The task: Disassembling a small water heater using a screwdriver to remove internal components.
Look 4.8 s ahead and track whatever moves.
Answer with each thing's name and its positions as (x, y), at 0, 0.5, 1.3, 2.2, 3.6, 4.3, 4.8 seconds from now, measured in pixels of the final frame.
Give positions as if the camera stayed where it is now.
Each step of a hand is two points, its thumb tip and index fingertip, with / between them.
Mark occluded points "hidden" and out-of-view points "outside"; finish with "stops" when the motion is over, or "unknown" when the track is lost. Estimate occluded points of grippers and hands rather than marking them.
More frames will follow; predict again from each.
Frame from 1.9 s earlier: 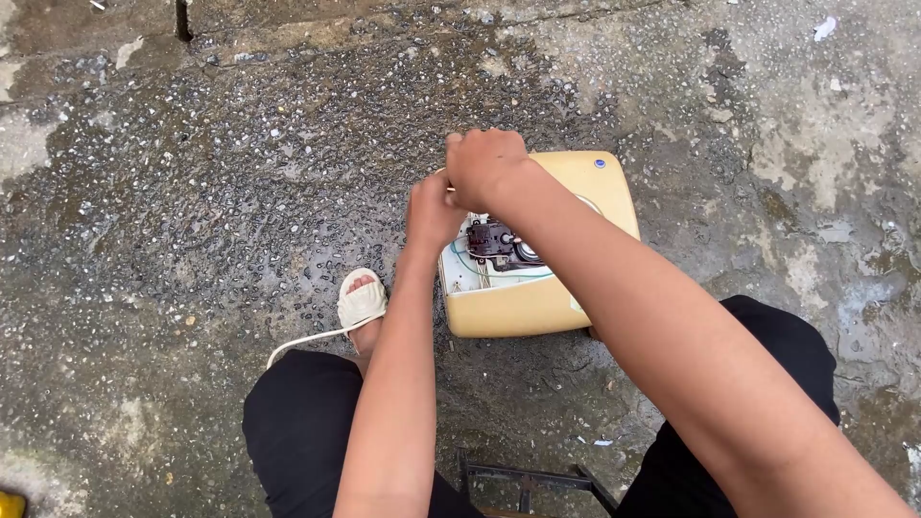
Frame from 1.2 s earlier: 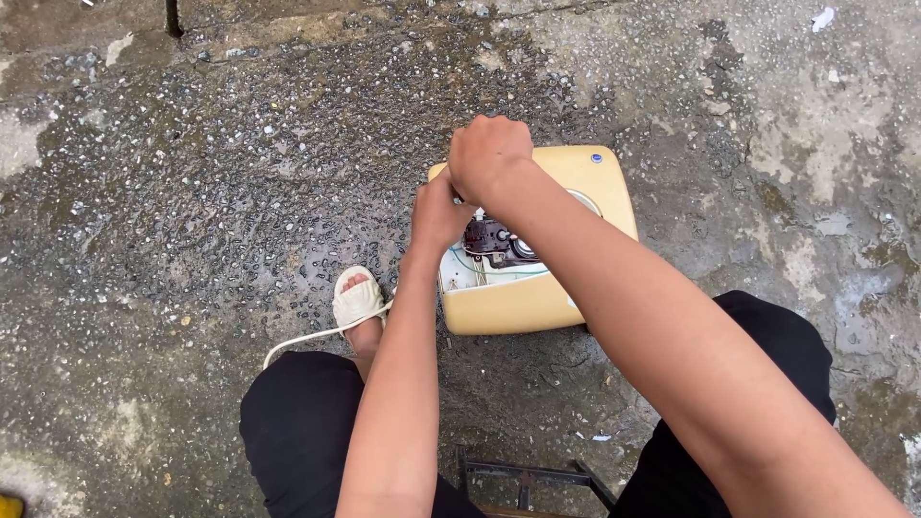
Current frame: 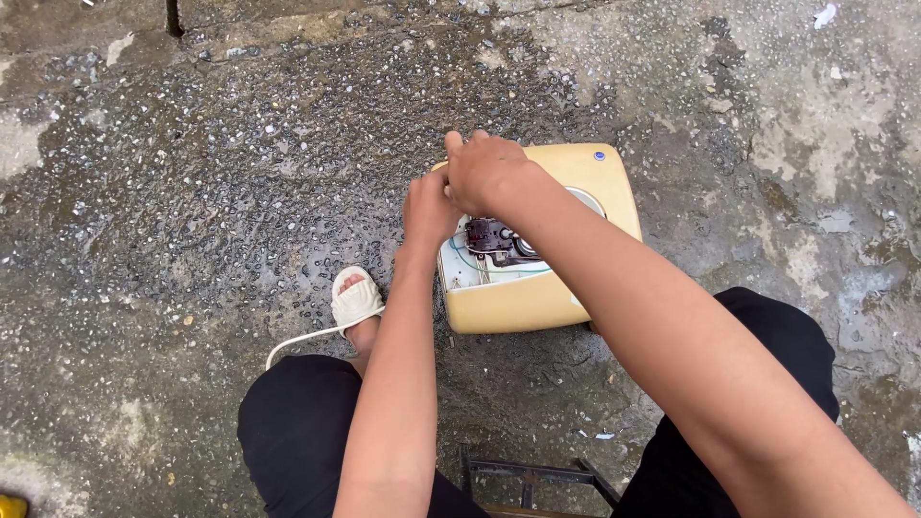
screwdriver with black and orange handle: hidden hidden hidden (461, 189) (428, 132) (297, 134) (346, 146)
left hand: (451, 196)/(458, 201) (467, 197)/(467, 186) (485, 200)/(462, 195) (490, 196)/(469, 179) (465, 137)/(455, 136) (342, 128)/(340, 132) (386, 146)/(383, 146)
right hand: (447, 190)/(465, 156) (453, 176)/(467, 147) (458, 169)/(481, 154) (465, 173)/(472, 153) (498, 210)/(492, 198) (443, 237)/(443, 232) (804, 368)/(803, 340)

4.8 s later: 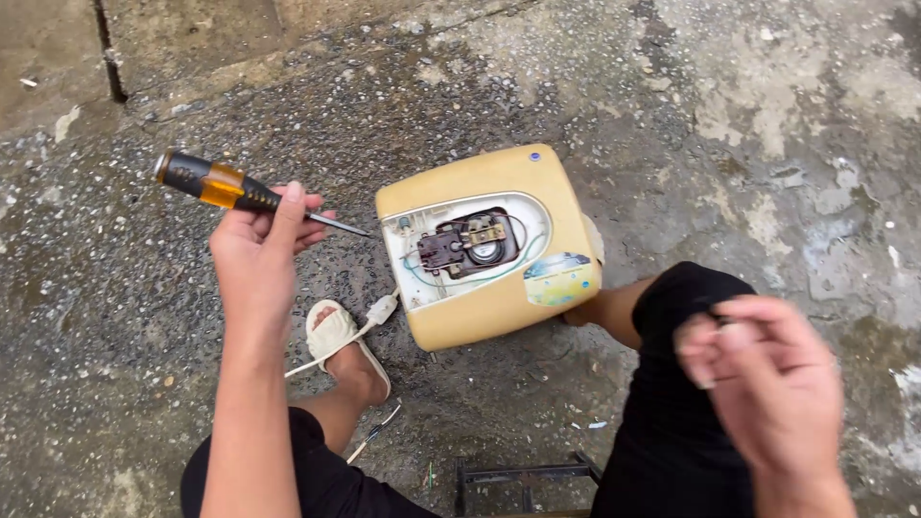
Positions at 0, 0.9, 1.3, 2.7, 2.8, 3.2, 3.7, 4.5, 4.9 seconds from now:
screwdriver with black and orange handle: (259, 197) (353, 218) (326, 220) (349, 257) (355, 260) (383, 259) (396, 240) (370, 223) (412, 226)
small yellow water heater: (486, 246) (486, 246) (486, 246) (501, 317) (503, 324) (502, 340) (500, 339) (501, 326) (500, 326)
white power cord with inline breaker: (381, 309) (381, 309) (381, 309) (381, 309) (381, 309) (379, 317) (360, 310) (352, 278) (367, 283)
left hand: (298, 191)/(299, 190) (372, 218)/(371, 218) (353, 227)/(350, 218) (369, 270)/(364, 266) (377, 264)/(370, 273) (403, 256)/(401, 282) (410, 257)/(404, 255) (385, 229)/(384, 231) (419, 245)/(423, 238)
right hand: (730, 340)/(726, 312) (700, 309)/(699, 302) (868, 182)/(886, 169) (506, 361)/(472, 296) (522, 381)/(484, 324) (515, 404)/(483, 373) (515, 405)/(480, 370) (513, 400)/(478, 353) (522, 409)/(476, 345)

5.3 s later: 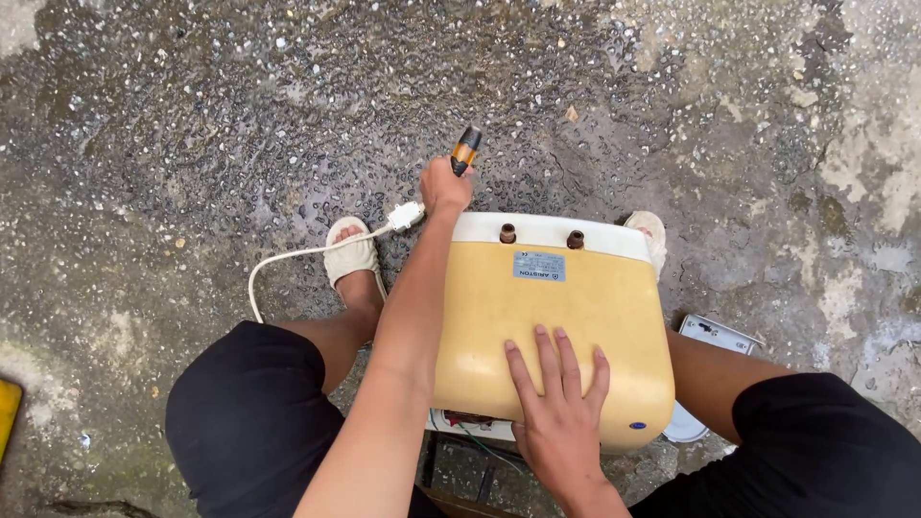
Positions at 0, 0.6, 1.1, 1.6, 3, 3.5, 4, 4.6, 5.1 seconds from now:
screwdriver with black and orange handle: (463, 155) (360, 230) (430, 318) (380, 303) (420, 106) hidden hidden hidden hidden
small yellow water heater: (547, 331) (546, 325) (547, 321) (545, 327) (532, 348) (538, 352) (541, 335) (535, 331) (553, 299)
white power cord with inline breaker: (406, 216) (403, 237) (403, 237) (403, 237) (382, 173) (217, 223) outside outside (185, 421)
left hand: (471, 175)/(460, 168) (373, 232)/(375, 225) (450, 327)/(445, 328) (402, 304)/(398, 322) (435, 122)/(425, 118) unknown
right hand: (527, 417)/(510, 344) (537, 367)/(521, 276) (536, 326)/(525, 233) (534, 333)/(523, 242) (523, 431)/(502, 379) (531, 432)/(508, 368) (532, 370)/(520, 285) (533, 338)/(522, 246) (552, 283)/(544, 187)

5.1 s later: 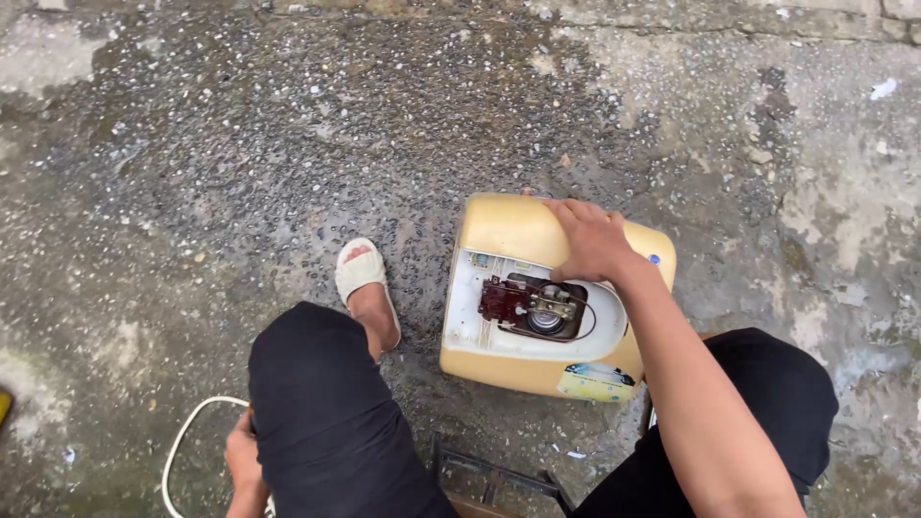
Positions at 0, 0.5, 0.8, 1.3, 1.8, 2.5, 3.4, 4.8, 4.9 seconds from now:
screwdriver with black and orange handle: hidden (285, 140) (465, 194) (486, 169) (510, 120) (537, 141) (591, 275) (567, 265) (574, 263)
small yellow water heater: (554, 295) (552, 250) stops
white power cord with inline breaker: (194, 414) (218, 403) (240, 394) (301, 366) stops
left hand: (273, 425)/(264, 406) (319, 150)/(315, 139) (451, 207)/(457, 200) (486, 184)/(497, 160) (511, 135)/(515, 124) (568, 158)/(526, 179) (536, 230)/(548, 218) (548, 236)/(556, 224) (546, 236)/(556, 226)
right hand: (552, 282)/(545, 201) (554, 212)/(542, 155) (547, 213)/(540, 161) (566, 233)/(570, 224) (567, 229)/(568, 230) (579, 209)/(579, 201) (593, 289)/(592, 274) (559, 281)/(575, 265) (561, 273)/(577, 261)

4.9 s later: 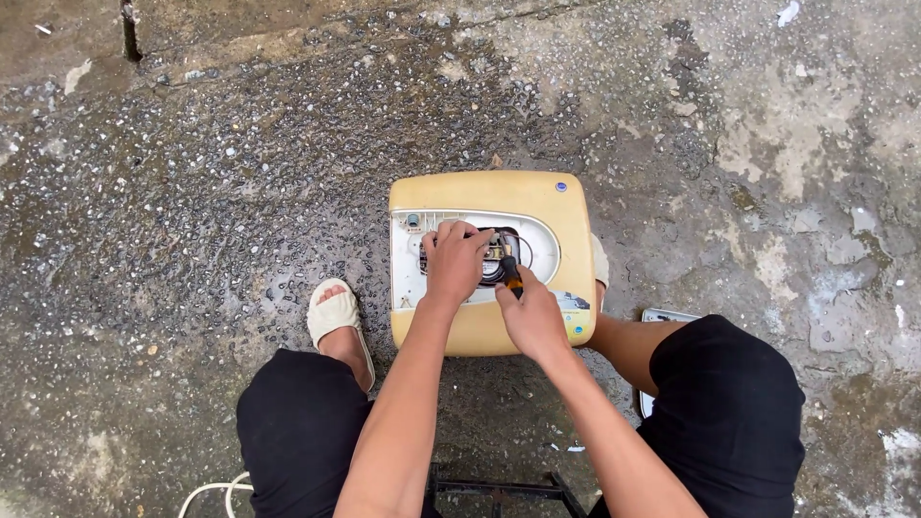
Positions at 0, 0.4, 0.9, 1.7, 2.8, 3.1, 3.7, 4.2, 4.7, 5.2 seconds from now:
screwdriver with black and orange handle: (511, 273) (509, 282) (510, 280) (502, 276) (508, 249) (531, 301) (525, 285) (512, 252) (511, 245) (510, 238)
left hand: (484, 248)/(492, 235) (483, 246)/(494, 232) (486, 248)/(495, 231) (490, 237)/(493, 233) (492, 220)/(495, 221) (484, 219)/(491, 217) (480, 234)/(480, 236) stops
right hand: (498, 289)/(516, 269) (507, 308)/(519, 277) (498, 300)/(517, 280) (492, 307)/(512, 283) (501, 263)/(517, 257) (530, 317)/(543, 300) (523, 305)/(532, 279) (514, 268)/(521, 254) (517, 259)/(523, 247) (513, 249)/(521, 243)

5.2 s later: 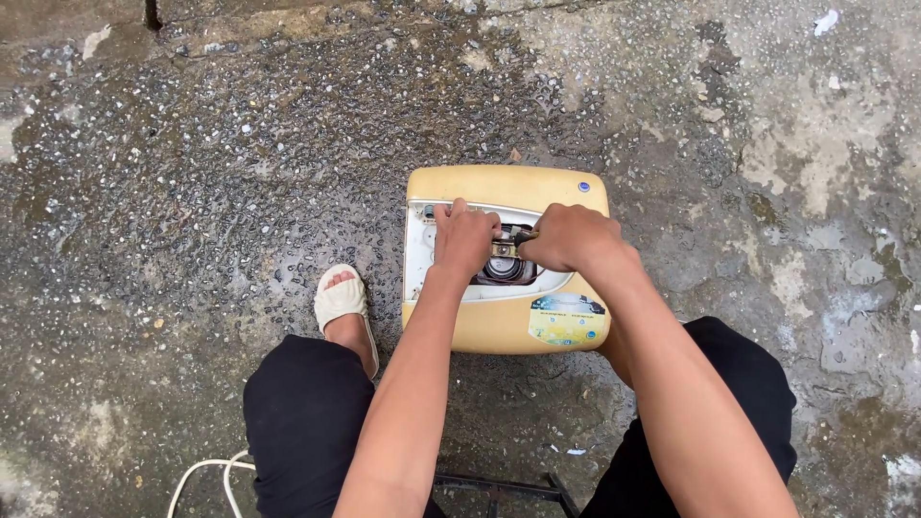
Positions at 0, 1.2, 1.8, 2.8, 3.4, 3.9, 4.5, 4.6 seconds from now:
screwdriver with black and orange handle: (527, 239) (637, 231) (586, 241) (531, 221) (523, 223) (523, 220) (516, 222) (511, 225)
left hand: (495, 234)/(494, 239) (477, 210)/(479, 199) (421, 223)/(425, 193) (411, 200)/(419, 184) (419, 202)/(424, 186) (418, 205)/(425, 189) (425, 205)/(430, 189) (426, 207)/(431, 190)
right hand: (530, 251)/(537, 245) (646, 258)/(635, 237) (594, 262)/(592, 240) (532, 227)/(541, 207) (522, 227)/(536, 212) (518, 225)/(534, 210) (511, 226)/(528, 210) (507, 231)/(520, 213)

